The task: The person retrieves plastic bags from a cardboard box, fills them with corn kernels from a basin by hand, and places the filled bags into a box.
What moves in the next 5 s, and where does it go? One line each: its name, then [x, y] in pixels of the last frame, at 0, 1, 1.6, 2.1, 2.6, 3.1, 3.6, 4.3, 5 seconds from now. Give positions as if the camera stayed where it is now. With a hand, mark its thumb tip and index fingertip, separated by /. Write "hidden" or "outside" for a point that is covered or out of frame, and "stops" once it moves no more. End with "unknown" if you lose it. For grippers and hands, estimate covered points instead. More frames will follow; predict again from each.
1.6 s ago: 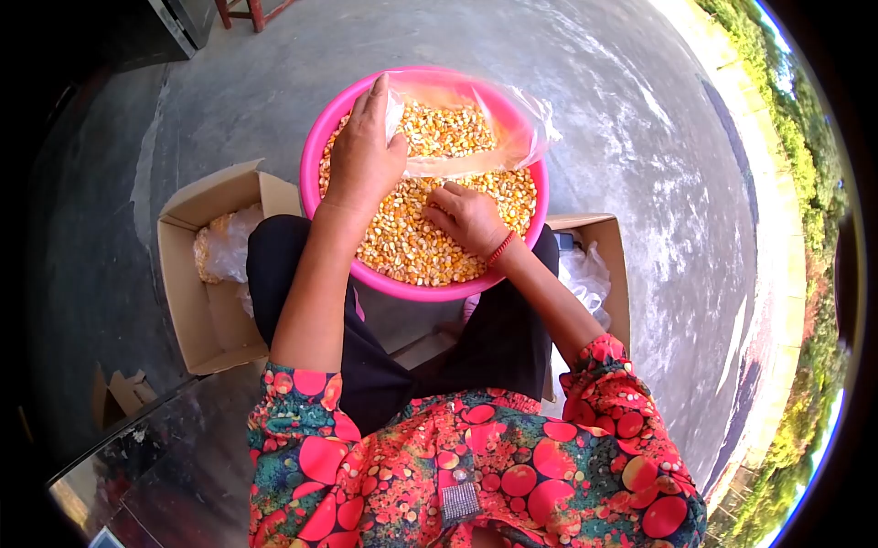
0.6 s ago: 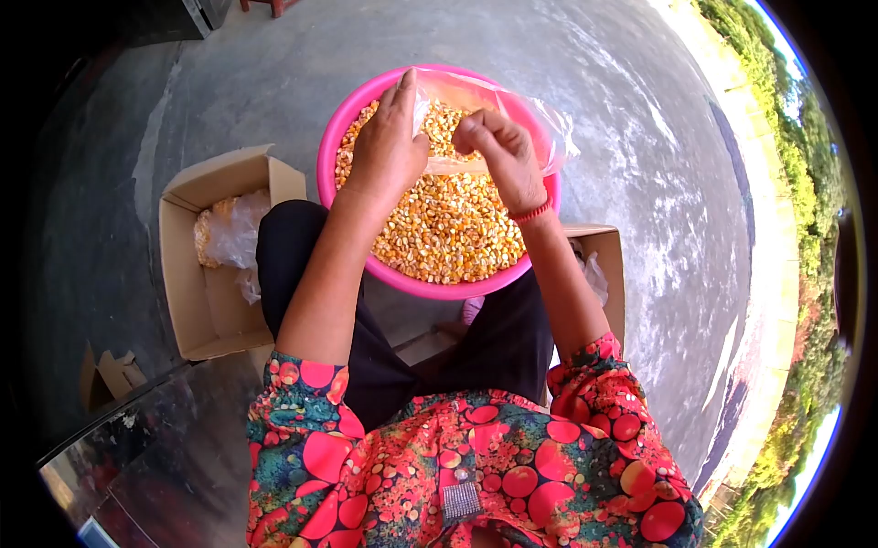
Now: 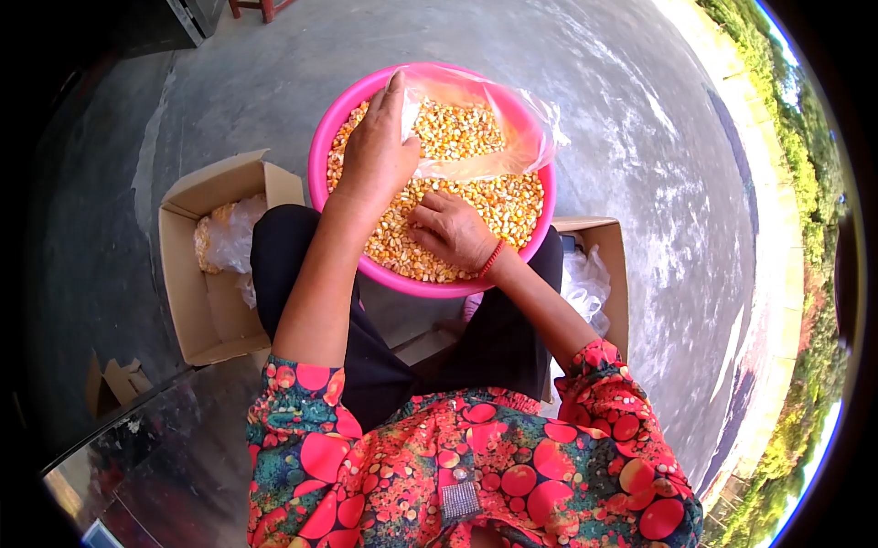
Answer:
clear plastic bag of corn kernels: [469, 129] [451, 131] [469, 131] [470, 130] [469, 130] [469, 130] [471, 130] [455, 131] [471, 132]
right hand: [414, 238]/[414, 223] [469, 75]/[456, 79] [447, 212]/[450, 188] [414, 213]/[425, 209] [482, 84]/[468, 109] [451, 218]/[450, 213] [403, 223]/[412, 214] [517, 95]/[501, 111] [400, 212]/[390, 200]

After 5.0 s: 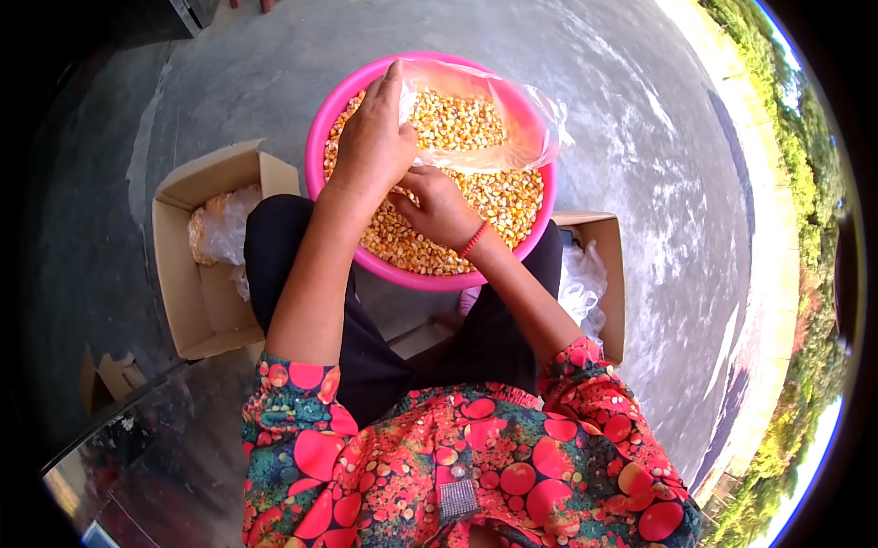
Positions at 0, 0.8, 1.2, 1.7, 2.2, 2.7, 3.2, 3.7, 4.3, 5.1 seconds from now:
right hand: [395, 199]/[385, 187] [429, 202]/[436, 197] [448, 95]/[453, 90] [427, 217]/[421, 203] [429, 219]/[437, 215] [474, 141]/[464, 172] [485, 124]/[473, 137] [448, 204]/[452, 191] [446, 189]/[445, 188] [499, 85]/[484, 107]

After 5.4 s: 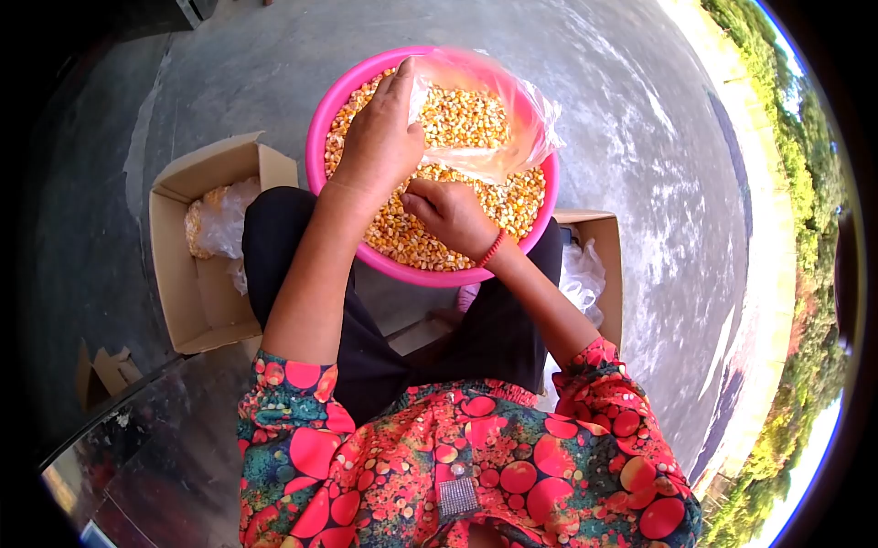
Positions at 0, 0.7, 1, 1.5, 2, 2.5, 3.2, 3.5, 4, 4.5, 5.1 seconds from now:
clear plastic bag of corn kernels: [475, 118] [472, 119] [470, 119] [468, 120] [478, 118] [479, 117] [455, 99] [449, 120] [480, 118] [470, 122] [457, 128]
right hand: [406, 205]/[409, 206] [428, 198]/[434, 196] [452, 170]/[444, 190] [513, 57]/[488, 63] [389, 195]/[382, 180] [418, 213]/[423, 203] [458, 123]/[452, 133] [463, 113]/[458, 111] [469, 186]/[473, 173] [410, 213]/[417, 205] [454, 108]/[458, 106]

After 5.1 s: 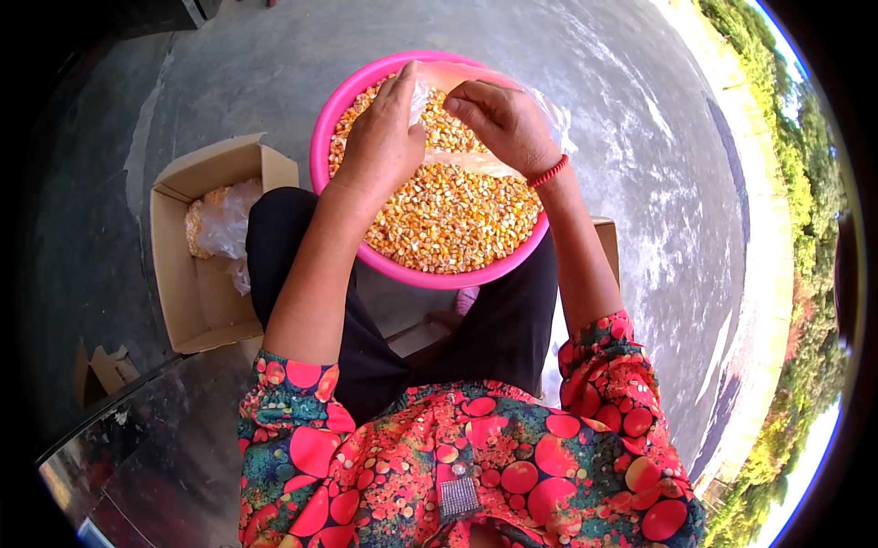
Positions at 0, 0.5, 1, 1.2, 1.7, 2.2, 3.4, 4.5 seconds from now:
clear plastic bag of corn kernels: [457, 130] [472, 123] [487, 98] [462, 141] [449, 177] [460, 173] stops
left hand: [411, 120]/[408, 63] [408, 117]/[413, 66] [386, 64]/[399, 19] [373, 128]/[370, 79] [376, 220]/[370, 188] [400, 234]/[385, 237] [409, 248]/[394, 251] [402, 247]/[400, 236]
right hand: [454, 110]/[457, 109] [544, 133]/[551, 113] [612, 59]/[593, 40] [566, 105]/[552, 78] [509, 235]/[536, 210] [514, 257]/[528, 237] [530, 252]/[544, 226] [532, 251]/[545, 228]

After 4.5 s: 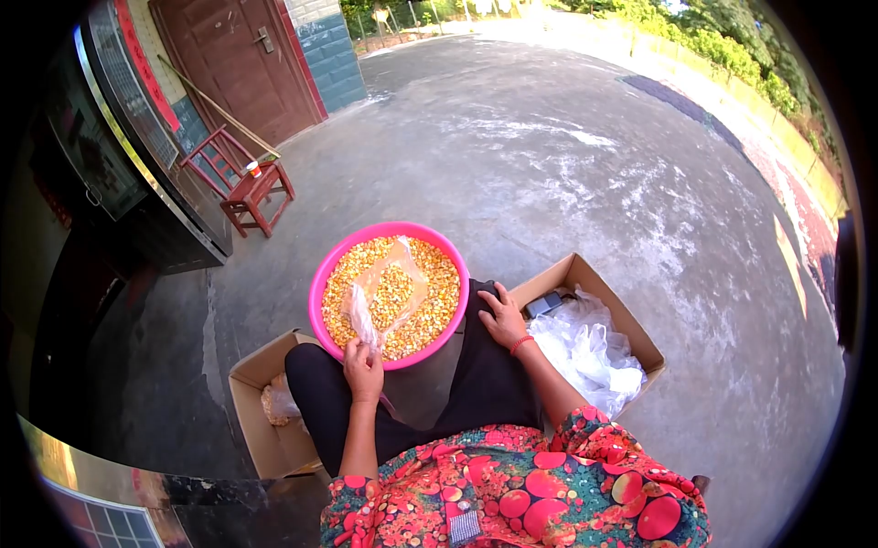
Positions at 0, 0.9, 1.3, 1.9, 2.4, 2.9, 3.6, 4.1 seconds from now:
clear plastic bag of corn kernels: [388, 293] [373, 298] [371, 292] [373, 298] [376, 315] [352, 324] [389, 363] [388, 380]
left hand: [377, 351]/[374, 346] [353, 340]/[354, 334] [360, 339]/[354, 322] [364, 348]/[362, 319] [390, 346]/[334, 315] [400, 306]/[356, 273] [367, 323]/[401, 320] [386, 350]/[421, 359]
right hand: [481, 315]/[481, 293] [386, 275]/[400, 235] [360, 325]/[350, 298] [366, 334]/[356, 311] [333, 318]/[322, 293] [306, 337]/[290, 316] [347, 315]/[337, 292] [394, 331]/[366, 346]

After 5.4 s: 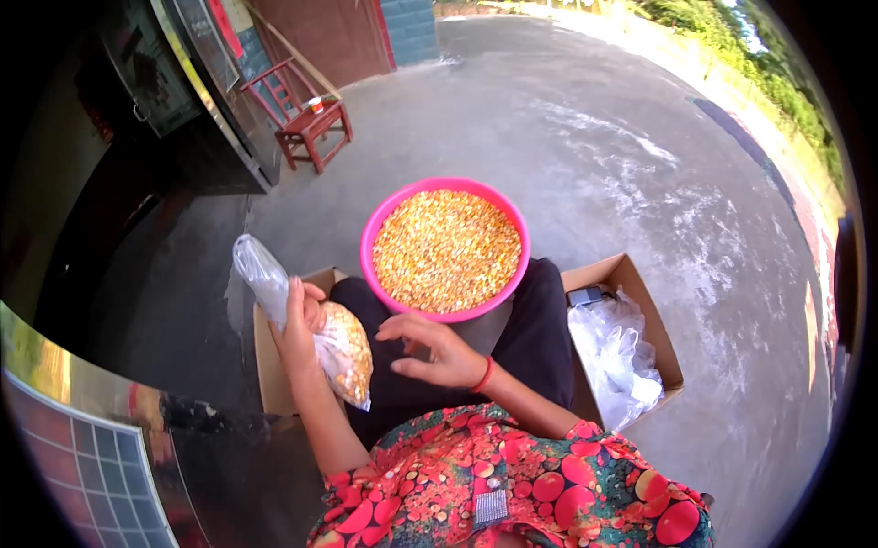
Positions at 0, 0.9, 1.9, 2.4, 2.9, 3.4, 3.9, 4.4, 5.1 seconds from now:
clear plastic bag of corn kernels: [329, 342] [294, 382] [324, 349] [324, 335] [322, 335] [321, 336] hidden hidden hidden
left hand: [292, 280]/[314, 296] [268, 363]/[280, 368] [335, 350]/[334, 348] [325, 332]/[312, 319] [339, 353]/[332, 335] [353, 346]/[350, 337] [360, 362]/[360, 355] [315, 306]/[317, 295] [475, 285]/[485, 284]
right hand: [398, 365]/[386, 337] [482, 342]/[476, 336] [482, 344]/[477, 339] [486, 344]/[480, 340] [488, 345]/[484, 342] [488, 345]/[484, 341] [490, 337]/[486, 333] [631, 370]/[634, 364] [597, 373]/[599, 369]

